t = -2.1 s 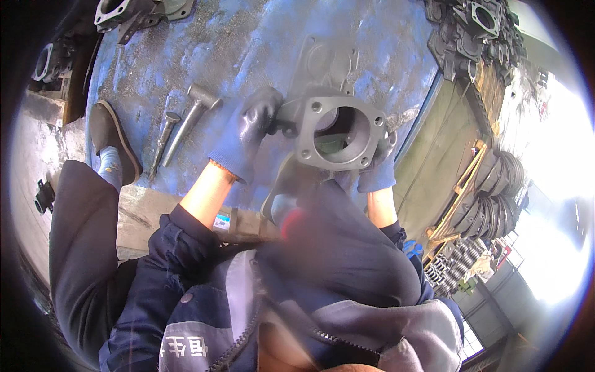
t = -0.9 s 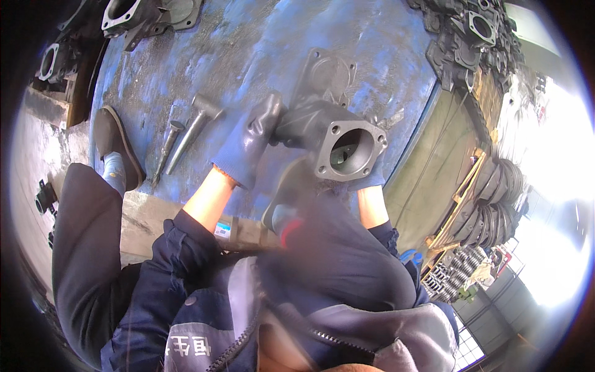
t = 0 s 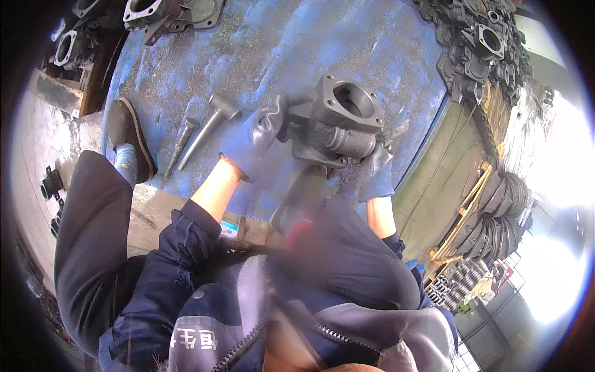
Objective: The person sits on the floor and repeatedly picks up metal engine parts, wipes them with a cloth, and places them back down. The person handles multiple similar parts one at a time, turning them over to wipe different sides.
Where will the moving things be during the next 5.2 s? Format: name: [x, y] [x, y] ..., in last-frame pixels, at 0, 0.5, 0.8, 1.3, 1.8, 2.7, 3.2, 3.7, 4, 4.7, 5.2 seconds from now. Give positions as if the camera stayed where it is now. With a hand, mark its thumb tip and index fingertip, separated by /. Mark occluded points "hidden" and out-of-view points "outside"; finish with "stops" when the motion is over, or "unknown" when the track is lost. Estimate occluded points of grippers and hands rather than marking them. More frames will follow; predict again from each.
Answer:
cast metal flanged housing: [335, 126] [309, 107] [282, 108] [260, 116] [284, 113] [295, 102] [297, 81] [301, 98] [301, 101] [290, 97] [284, 95]
flat metal scraper blade: [396, 132] [398, 127] [373, 135] [325, 143] [362, 106] [361, 109] [364, 113] [331, 98] [319, 101] [352, 100] [335, 121]
left hand: [273, 112]/[277, 106] [239, 82]/[263, 91] [246, 97]/[250, 87] [279, 130]/[282, 108] [244, 91]/[272, 102] [251, 66]/[259, 72] [311, 114]/[302, 96] [277, 115]/[281, 87] [278, 123]/[284, 97] [260, 113]/[265, 82] [262, 107]/[260, 81]
right hand: [373, 128]/[366, 124] [376, 120]/[353, 113] [344, 131]/[328, 113] [297, 156]/[290, 124] [337, 108]/[318, 112] [339, 99]/[327, 98] [344, 114]/[333, 110] [330, 101]/[331, 97] [319, 119]/[323, 118] [338, 105]/[337, 108] [335, 122]/[349, 124]

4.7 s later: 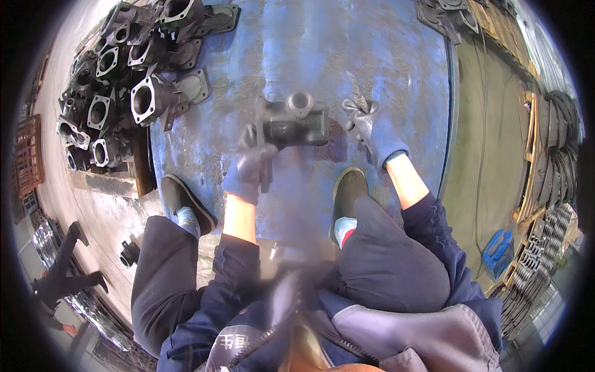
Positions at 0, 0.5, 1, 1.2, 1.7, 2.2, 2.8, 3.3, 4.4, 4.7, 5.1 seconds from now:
cast metal flanged housing: [293, 124] [283, 125] [293, 98] [301, 88] [290, 103] [290, 104] [275, 111] [291, 109] [295, 111] [291, 118] [297, 113]
flat metal scraper blade: [358, 97] [358, 122] [335, 132] stops
small steel hammer: [238, 181] [238, 181] [238, 181] [238, 181] [238, 181] [268, 170] [324, 151] [305, 125] [313, 116] [316, 116] [327, 108]
left hand: [272, 148]/[268, 120] [270, 144]/[263, 122] [291, 101]/[289, 95] [297, 96]/[297, 92] [298, 118]/[288, 97] [284, 126]/[278, 111] [261, 128]/[264, 125] [281, 120]/[283, 106] [287, 115]/[287, 102] [282, 119]/[282, 107] [288, 118]/[287, 104]
right hand: [344, 109]/[346, 111] [356, 125]/[371, 120] [292, 215]/[295, 204] [258, 209]/[264, 199] [253, 201]/[262, 196] [257, 201]/[261, 205] [314, 157]/[296, 165] [312, 121]/[303, 128] [317, 115]/[314, 120] [319, 121]/[317, 125] [320, 121]/[319, 124]

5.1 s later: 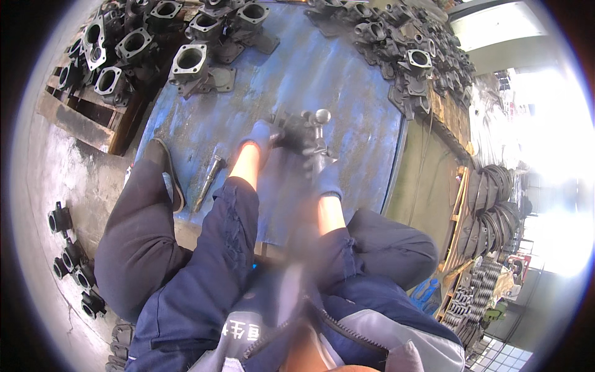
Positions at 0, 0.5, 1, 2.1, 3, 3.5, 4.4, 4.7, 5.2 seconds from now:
cast metal flanged housing: [293, 132] [290, 126] [277, 120] [247, 50] stops
small steel hammer: [320, 133] [300, 164] [264, 203] stops
left hand: [281, 135]/[282, 126] [268, 130]/[265, 130] [261, 136]/[262, 131] [229, 96]/[227, 94] unknown
right hand: [322, 135]/[312, 141] [317, 151]/[309, 157] [294, 121]/[298, 130] [297, 149]/[294, 146] [324, 207]/[323, 202] [342, 182]/[343, 187] [382, 139]/[382, 140] [391, 177]/[394, 185] [422, 203]/[424, 212]

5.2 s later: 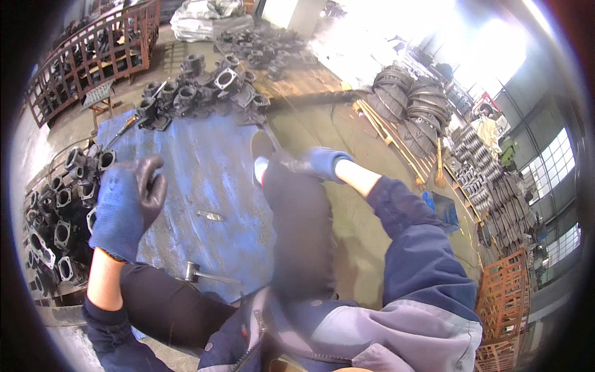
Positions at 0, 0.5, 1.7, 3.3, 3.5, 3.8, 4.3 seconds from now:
cast metal flanged housing: hidden hidden hidden [203, 155] [198, 189] [193, 192] [190, 190]
left hand: [157, 177]/[155, 163] [155, 208]/[149, 202] [150, 191]/[149, 182] [163, 174]/[157, 167] [168, 174]/[162, 169] [197, 185]/[190, 180] [198, 183]/[189, 174]
right hand: [289, 169]/[308, 171] [274, 160]/[286, 161] [285, 94]/[291, 93] [206, 164]/[204, 163] [200, 193]/[194, 196] [188, 90]/[189, 84] [188, 71]/[194, 64]

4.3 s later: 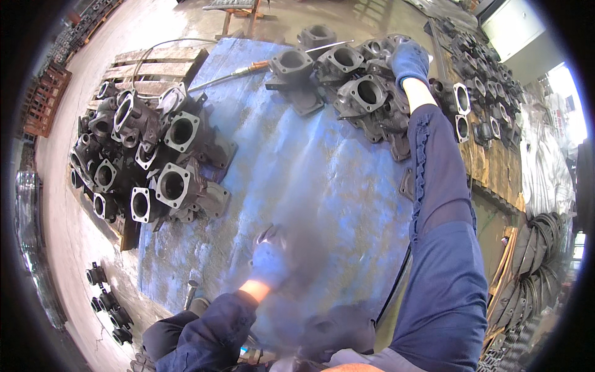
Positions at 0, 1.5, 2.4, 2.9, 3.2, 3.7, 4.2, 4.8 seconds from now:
cast metal flanged housing: [279, 246] [292, 265] [292, 265] [292, 265] [292, 265] [292, 265] [276, 267] [285, 271]
cast metal flanged housing: [389, 51] [309, 221] stops
cast metal flanged housing: [451, 99] [435, 102] [436, 149] [413, 166] [378, 181] [386, 189] stops
cast metal flanged housing: [439, 196] [439, 196] [439, 196] [439, 196] [439, 196] [440, 203] [381, 256] [384, 257]
left hand: [294, 246]/[291, 225] [291, 241]/[289, 216] [290, 239]/[285, 214] [289, 238]/[285, 212] [292, 237]/[285, 213] [292, 234]/[288, 212] [275, 236]/[267, 219] [275, 266]/[269, 259]
right hand: [389, 51]/[402, 46] [436, 89]/[458, 85] [440, 172]/[440, 162] [334, 245]/[332, 240] [339, 229]/[336, 228] [437, 205]/[443, 206] [387, 241]/[395, 243] [299, 277]/[291, 280]

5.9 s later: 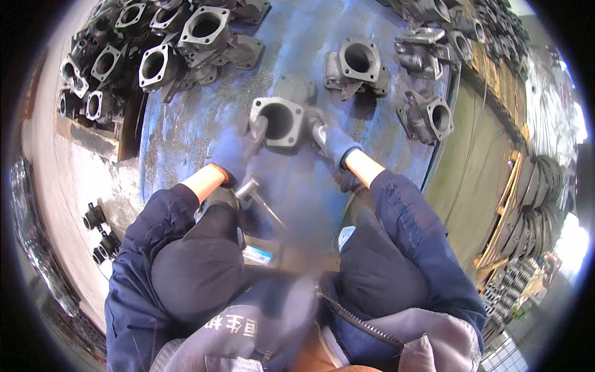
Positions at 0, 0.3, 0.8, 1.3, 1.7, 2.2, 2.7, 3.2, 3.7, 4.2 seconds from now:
cast metal flanged housing: [282, 116] [296, 126] [302, 134] [308, 149] [320, 159] [329, 167] [333, 170] [334, 167] [323, 158] [315, 157]
left hand: [262, 129]/[257, 124] [246, 113]/[251, 121] [265, 132]/[269, 125] [282, 123]/[274, 150] [281, 155]/[285, 154] [287, 147]/[284, 175] [287, 154]/[284, 158] [282, 150]/[285, 166] [263, 131]/[283, 142] [256, 134]/[274, 156]
right hand: [316, 121]/[310, 118] [327, 130]/[323, 125] [329, 119]/[319, 124] [335, 134]/[338, 142] [346, 151]/[344, 154] [356, 168]/[360, 161] [343, 187]/[343, 164] [350, 184]/[356, 162] [345, 178]/[348, 159] [338, 167]/[338, 155]

